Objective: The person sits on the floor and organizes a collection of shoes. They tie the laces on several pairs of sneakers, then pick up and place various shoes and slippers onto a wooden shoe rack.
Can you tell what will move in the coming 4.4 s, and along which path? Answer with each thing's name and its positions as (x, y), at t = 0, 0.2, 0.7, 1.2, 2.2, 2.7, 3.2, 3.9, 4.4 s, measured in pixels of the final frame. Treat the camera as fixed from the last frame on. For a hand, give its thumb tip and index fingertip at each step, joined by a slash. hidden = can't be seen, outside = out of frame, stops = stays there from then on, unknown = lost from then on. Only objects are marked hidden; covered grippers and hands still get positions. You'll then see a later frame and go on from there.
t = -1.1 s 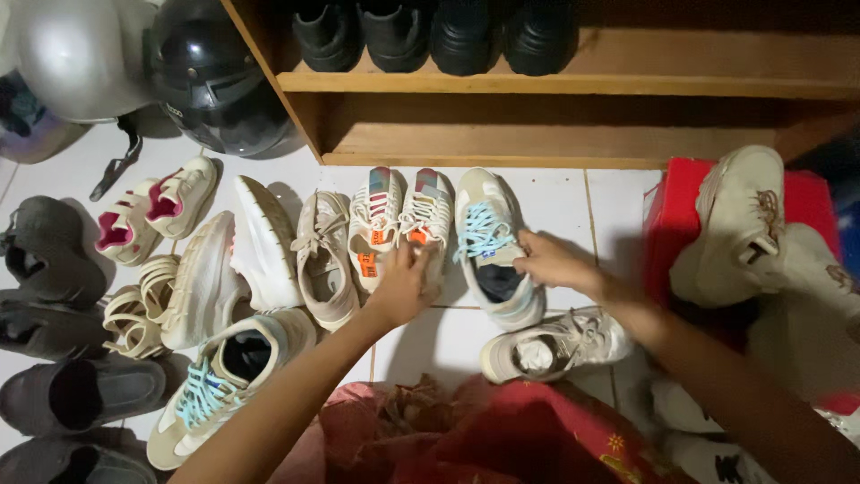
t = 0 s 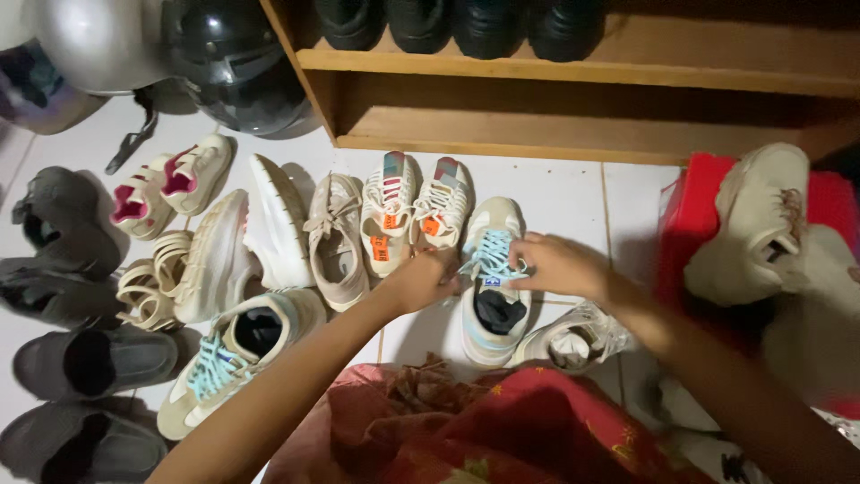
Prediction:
beige and white sneaker with light blue laces: (494, 280) (500, 280) (495, 279) (501, 269) (494, 264) (492, 271) (492, 273) (496, 259) (493, 287)
left hand: (455, 285)/(450, 264) (450, 282)/(446, 263) (432, 277)/(427, 276) (415, 279)/(416, 287) (350, 314)/(344, 318) (471, 292)/(456, 252) (490, 278)/(481, 252) (479, 291)/(481, 260) (484, 298)/(492, 254)
right hand: (509, 289)/(519, 268) (509, 279)/(510, 269) (573, 232)/(570, 255) (607, 227)/(612, 243) (641, 218)/(635, 223) (512, 287)/(534, 268) (503, 287)/(514, 271) (518, 290)/(527, 272) (513, 307)/(521, 298)

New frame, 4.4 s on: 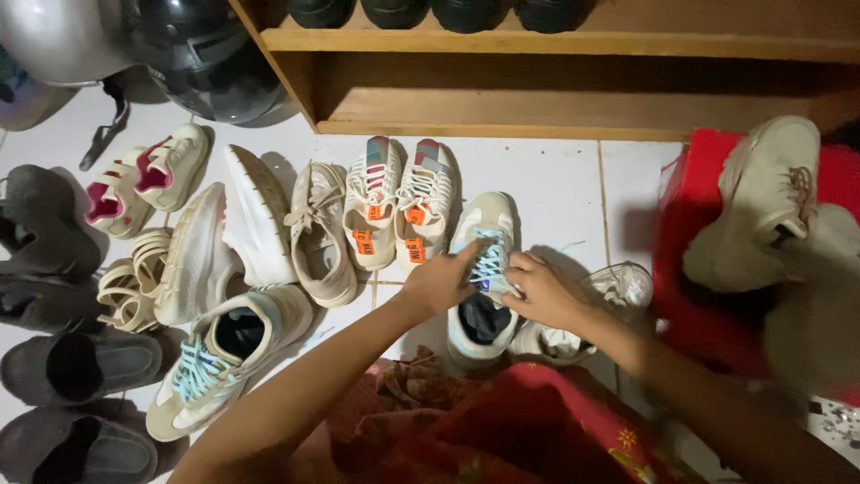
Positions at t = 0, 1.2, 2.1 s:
left hand: (474, 289)/(481, 242) (458, 276)/(453, 283) (448, 274)/(450, 283)
right hand: (504, 296)/(513, 286) (508, 290)/(511, 300) (530, 277)/(532, 268)

